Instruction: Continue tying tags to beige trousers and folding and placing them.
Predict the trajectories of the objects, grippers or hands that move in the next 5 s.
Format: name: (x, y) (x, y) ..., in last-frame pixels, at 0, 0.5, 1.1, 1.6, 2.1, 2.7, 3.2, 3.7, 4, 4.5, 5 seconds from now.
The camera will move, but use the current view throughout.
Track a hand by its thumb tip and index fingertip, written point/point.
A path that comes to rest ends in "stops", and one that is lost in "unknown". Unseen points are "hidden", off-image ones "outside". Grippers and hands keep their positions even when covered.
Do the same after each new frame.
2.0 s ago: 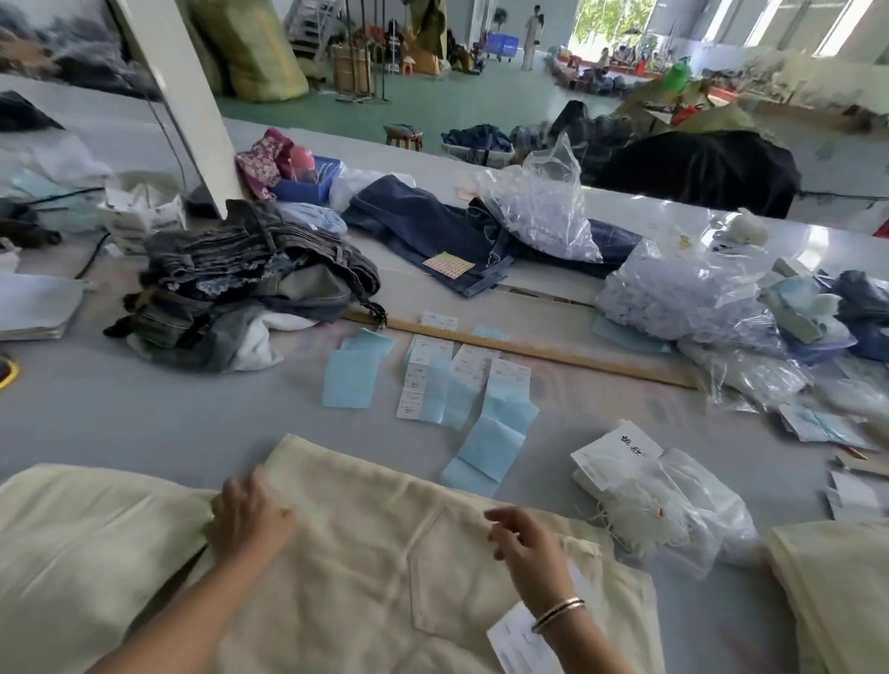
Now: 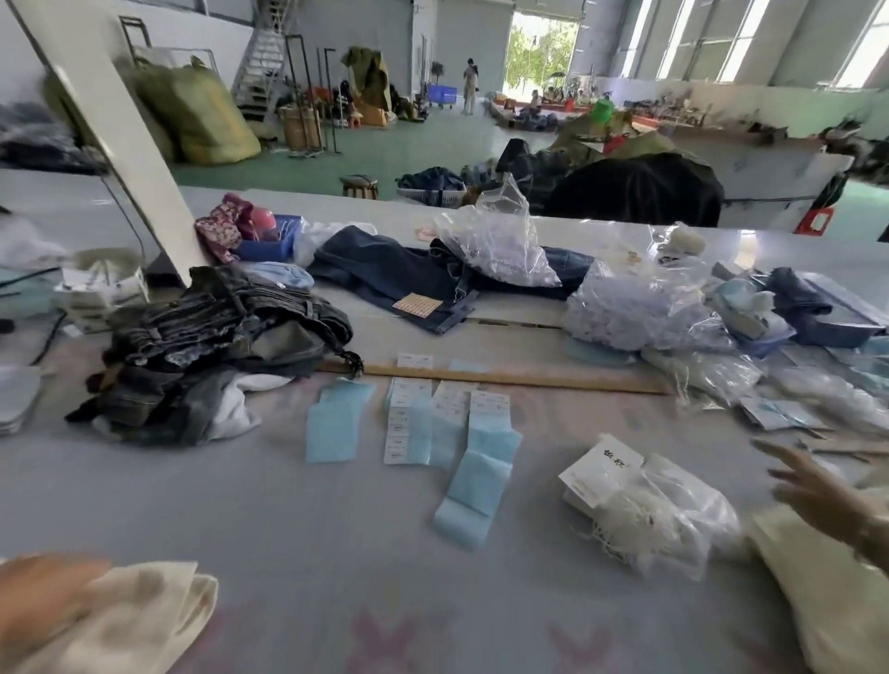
beige trousers: hidden (93, 650) (427, 482) (422, 610) (466, 619) (408, 621) (402, 630) (393, 632) (398, 625) (395, 627) (466, 635)

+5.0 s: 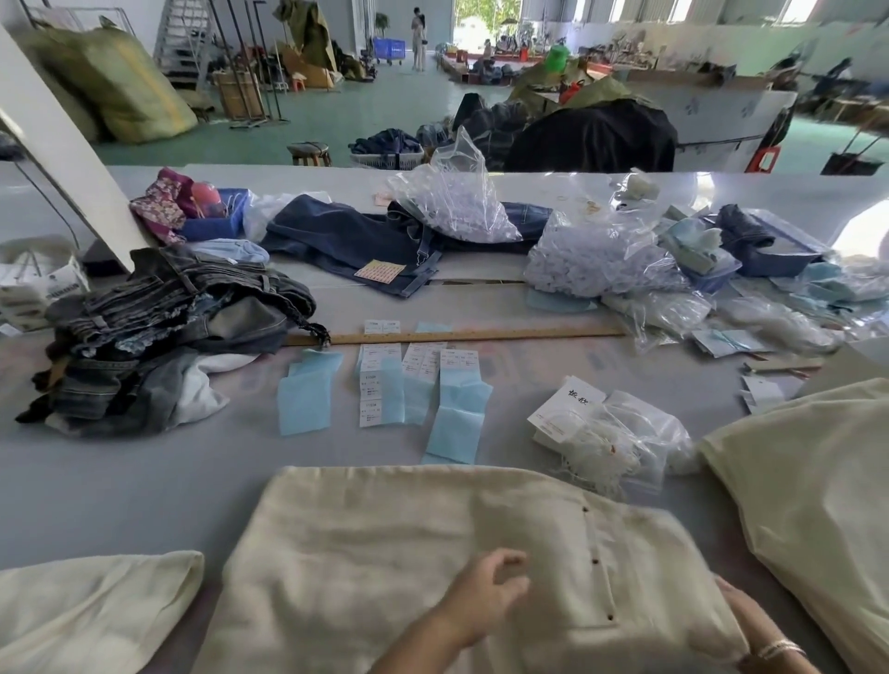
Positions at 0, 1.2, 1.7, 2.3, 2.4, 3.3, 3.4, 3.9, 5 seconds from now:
beige trousers: (458, 577) (428, 555) stops
white paper hang tag: (565, 407) (569, 396) (569, 396) (412, 433) (390, 439) (376, 448) (377, 449) (364, 422) (420, 477)
small white label sticker: hidden (370, 396) (370, 396) (370, 396) (370, 396) (369, 394) (368, 394) (434, 337) hidden
left hand: (524, 574)/(520, 549) (489, 585)/(454, 492) (453, 517)/(446, 480) (390, 422)/(421, 430) (388, 431)/(407, 435) (372, 430)/(375, 410) (373, 432)/(377, 420) (365, 405)/(366, 394) (427, 463)/(438, 463)
right hand: (738, 636)/(713, 612) (551, 421)/(556, 423) (558, 423)/(559, 437) (418, 479)/(419, 469) (397, 496)/(404, 496) (367, 398)/(369, 390) (367, 395)/(370, 393) (441, 337)/(436, 338) (420, 564)/(416, 526)

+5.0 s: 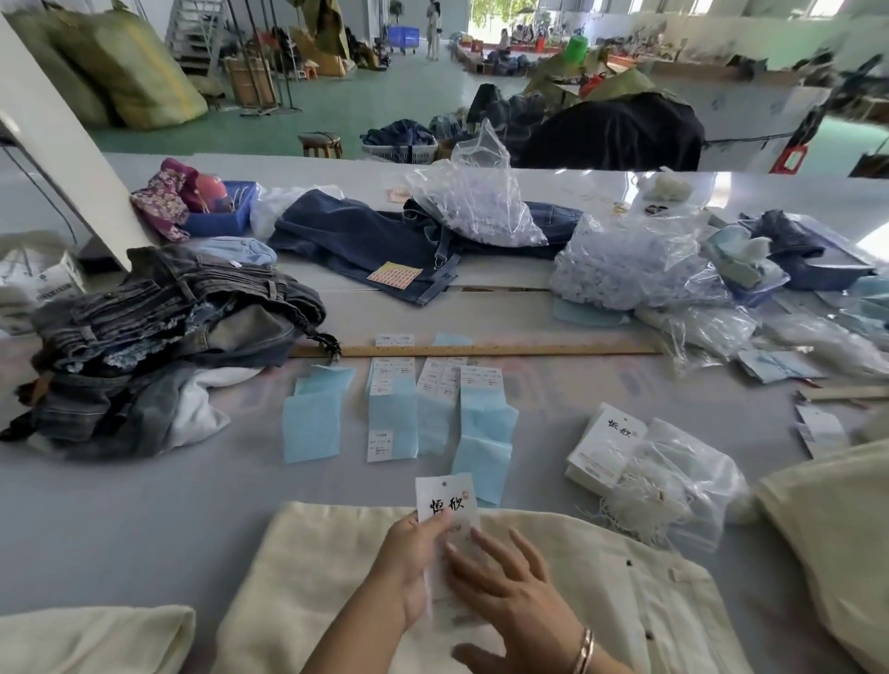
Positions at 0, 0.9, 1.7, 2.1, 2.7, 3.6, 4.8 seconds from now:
white paper hang tag: (449, 539) (496, 582) (585, 512) (580, 509) (481, 573) (448, 627) (486, 659)
white tag string: hidden hidden hidden (729, 434) (571, 527) (504, 575) (519, 581)
left hand: (455, 517)/(467, 517) (496, 545)/(505, 546) (644, 514)/(662, 476) (640, 508)/(652, 494) (506, 537)/(519, 534) (479, 576)/(476, 586) (506, 590)/(494, 603)
right hand: (449, 652)/(443, 599) (678, 501)/(681, 503) (680, 478)/(682, 488) (718, 430)/(725, 441) (555, 512)/(558, 527) (501, 579)/(506, 599) (516, 583)/(504, 569)

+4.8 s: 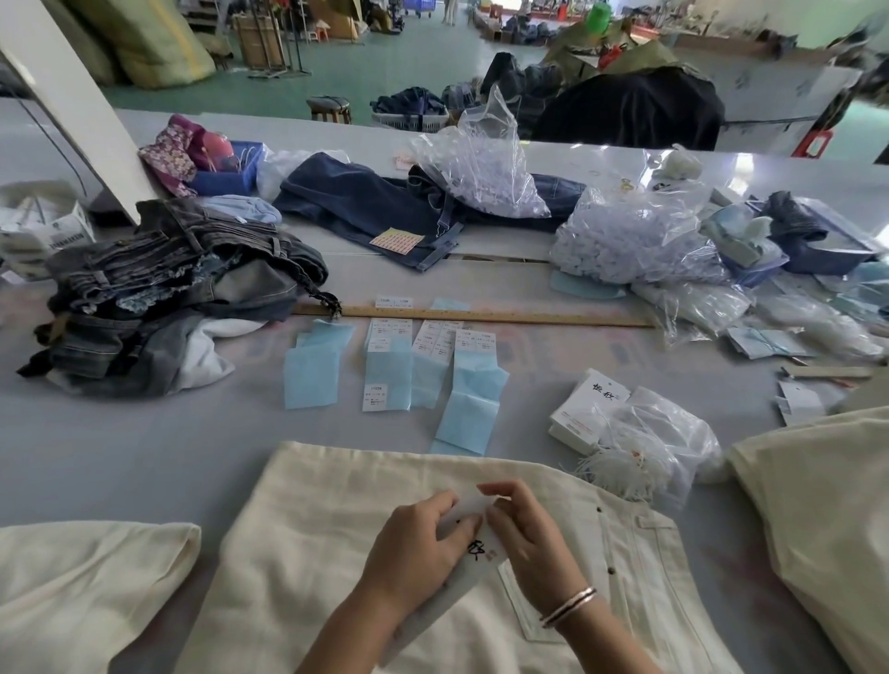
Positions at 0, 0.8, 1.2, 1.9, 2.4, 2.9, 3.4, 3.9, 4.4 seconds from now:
white paper hang tag: (456, 570) (598, 604) (623, 578) (604, 577) (606, 567) (614, 572) (625, 578) (630, 576) (619, 577)
white tag string: (489, 506) (642, 535) (655, 529) (647, 515) (647, 518) (652, 511) (660, 506) (663, 495) (654, 490)
left hand: (476, 511)/(465, 523) (605, 537)/(585, 550) (650, 514)/(639, 502) (653, 515)/(650, 503) (637, 501)/(636, 503) (624, 514)/(637, 505) (644, 504)/(644, 499) (662, 496)/(662, 495) (662, 504)/(650, 480)
right hand: (487, 508)/(476, 494) (651, 517)/(652, 532) (664, 539)/(657, 532) (649, 532)/(640, 526) (667, 560)/(660, 533) (668, 527)/(670, 504) (670, 509)/(671, 483) (657, 507)/(661, 488) (657, 490)/(650, 486)

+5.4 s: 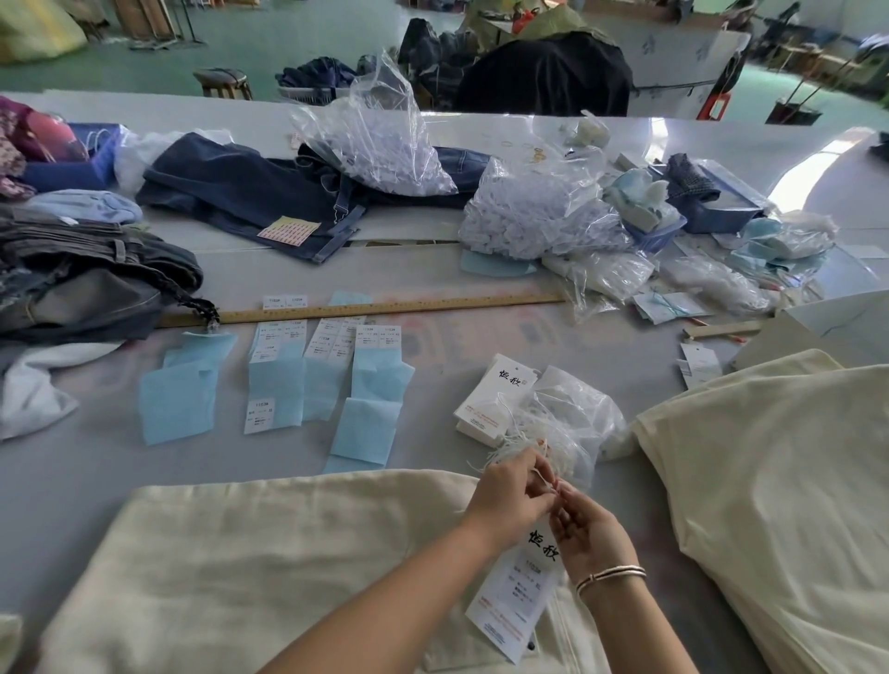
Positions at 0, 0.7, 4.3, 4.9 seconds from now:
beige trousers: (8, 642) (8, 642) outside outside
left hand: (556, 490)/(547, 474) (559, 497)/(552, 478) outside unknown
right hand: (552, 488)/(545, 482) (555, 500)/(548, 494) outside outside

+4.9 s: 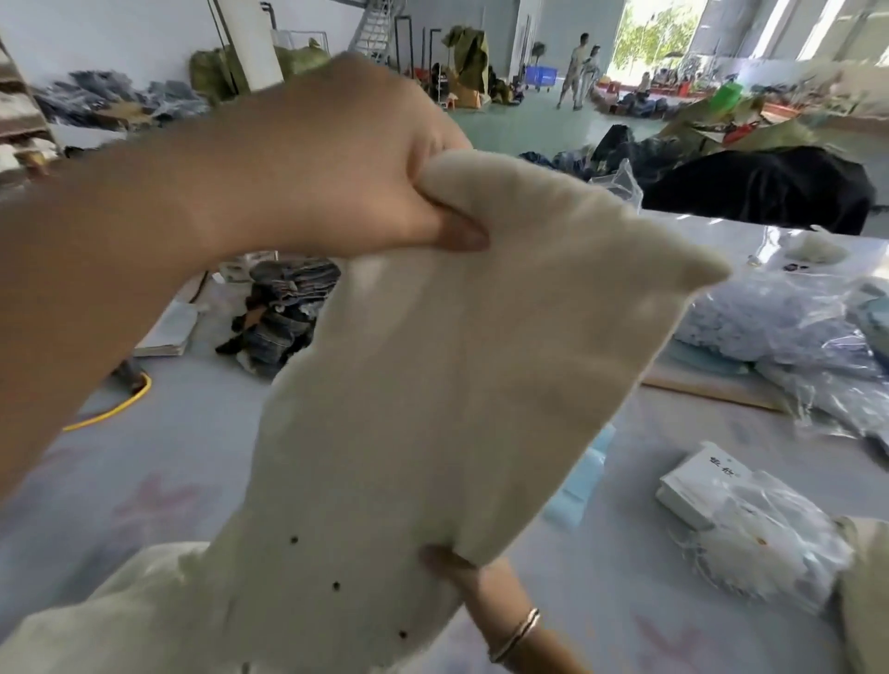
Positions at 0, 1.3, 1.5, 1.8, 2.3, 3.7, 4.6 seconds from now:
beige trousers: (444, 403) (514, 578) (495, 572) (481, 581) (485, 582) (484, 592) (503, 586)
left hand: (499, 236)/(477, 235) (455, 550)/(436, 517) (562, 568)/(567, 575) (593, 574)/(582, 574) (561, 587)/(585, 568) (561, 603)/(597, 594) outside/(614, 601)
right hand: (397, 543)/(400, 507) outside (642, 630)/(639, 593) (601, 583)/(583, 579) (627, 599)/(617, 597) (660, 594)/(641, 580) outside/(760, 658)

